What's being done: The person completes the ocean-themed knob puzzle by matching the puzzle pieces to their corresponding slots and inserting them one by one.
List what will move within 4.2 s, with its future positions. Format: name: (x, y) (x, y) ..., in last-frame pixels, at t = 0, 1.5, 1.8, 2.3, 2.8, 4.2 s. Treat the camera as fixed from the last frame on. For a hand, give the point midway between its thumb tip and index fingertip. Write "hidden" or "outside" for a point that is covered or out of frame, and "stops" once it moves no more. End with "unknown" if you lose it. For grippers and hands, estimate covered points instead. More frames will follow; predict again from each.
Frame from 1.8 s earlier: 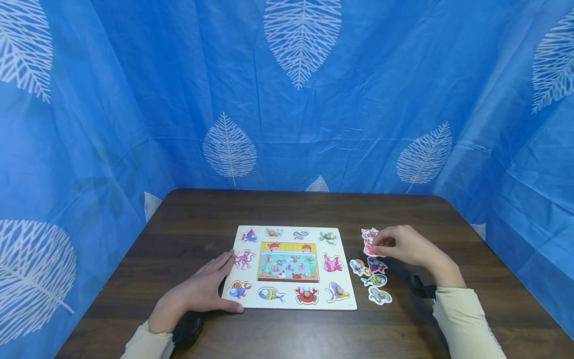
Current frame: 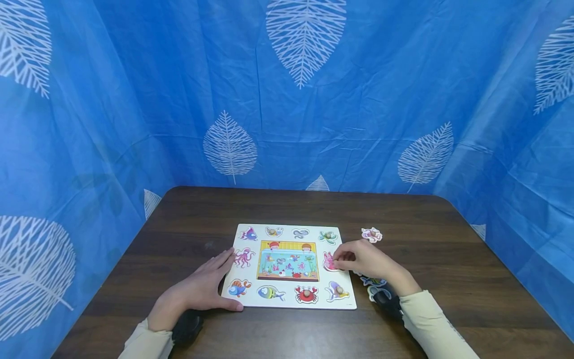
blue and orange fish puzzle piece: (359, 268) (359, 268) (359, 268) (359, 268) (359, 267) (351, 257)
right hand: (336, 266) (339, 253) (353, 241) (360, 258) (359, 267) (353, 259)

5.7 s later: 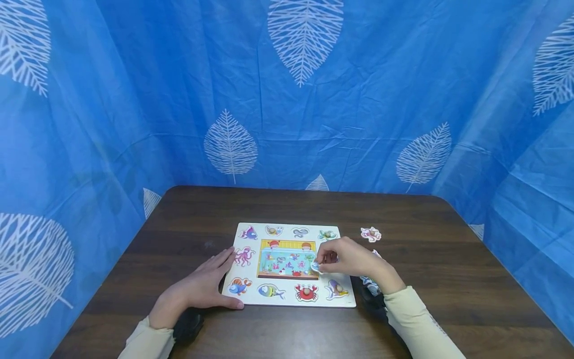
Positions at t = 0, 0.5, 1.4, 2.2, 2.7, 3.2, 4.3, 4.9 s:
blue and orange fish puzzle piece: (318, 266) (301, 270) (261, 283) (238, 287) stops
right hand: (322, 271) (304, 273) (263, 284) (241, 288) (237, 290) (235, 290) (246, 271) (262, 261)

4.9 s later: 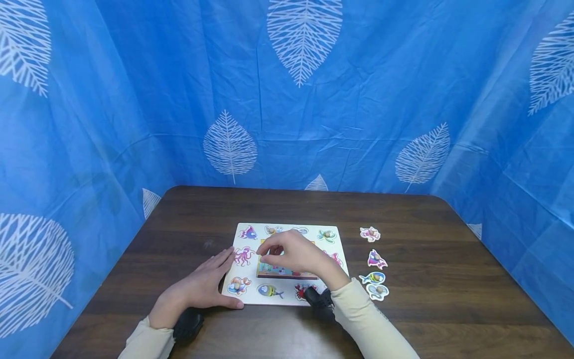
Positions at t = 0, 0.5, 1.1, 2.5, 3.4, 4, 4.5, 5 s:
purple angelfish puzzle piece: (376, 259) (376, 259) (376, 259) (376, 259) (375, 261) (373, 260) (367, 258) (363, 252)
right hand: (262, 260) (277, 254) (301, 245) (360, 240) (372, 253) (373, 256) (371, 256) (366, 252)

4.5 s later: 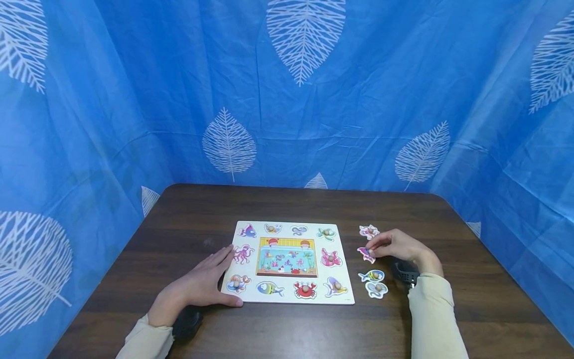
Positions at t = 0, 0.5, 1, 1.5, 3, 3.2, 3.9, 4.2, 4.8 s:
purple angelfish puzzle piece: (367, 254) (363, 248) (358, 240) (344, 234) (309, 228) (299, 230) (278, 231) (267, 230) (252, 231)
right hand: (371, 254) (366, 249) (361, 241) (348, 236) (310, 234) (303, 233) (280, 233) (270, 233) (255, 233)

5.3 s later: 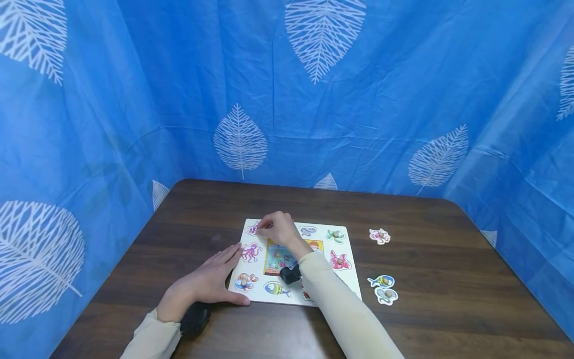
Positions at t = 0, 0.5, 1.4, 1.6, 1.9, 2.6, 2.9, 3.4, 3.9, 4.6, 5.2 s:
right hand: (258, 230) (255, 231) (263, 227) (269, 227) (276, 228) (308, 218) (328, 218) (356, 216) (373, 222) (379, 235) (377, 238)

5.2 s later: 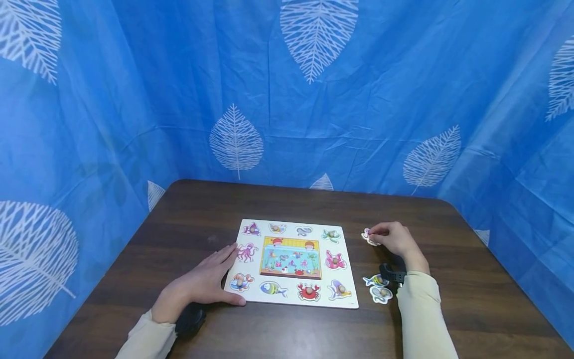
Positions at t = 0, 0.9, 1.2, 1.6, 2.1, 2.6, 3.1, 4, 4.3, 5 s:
pink octopus puzzle piece: (370, 236) (350, 232) (332, 231) (316, 236) (287, 241) (264, 248) (247, 254) stops
right hand: (373, 237) (351, 229) (334, 230) (316, 234) (287, 240) (262, 248) (251, 255) (245, 252) stops

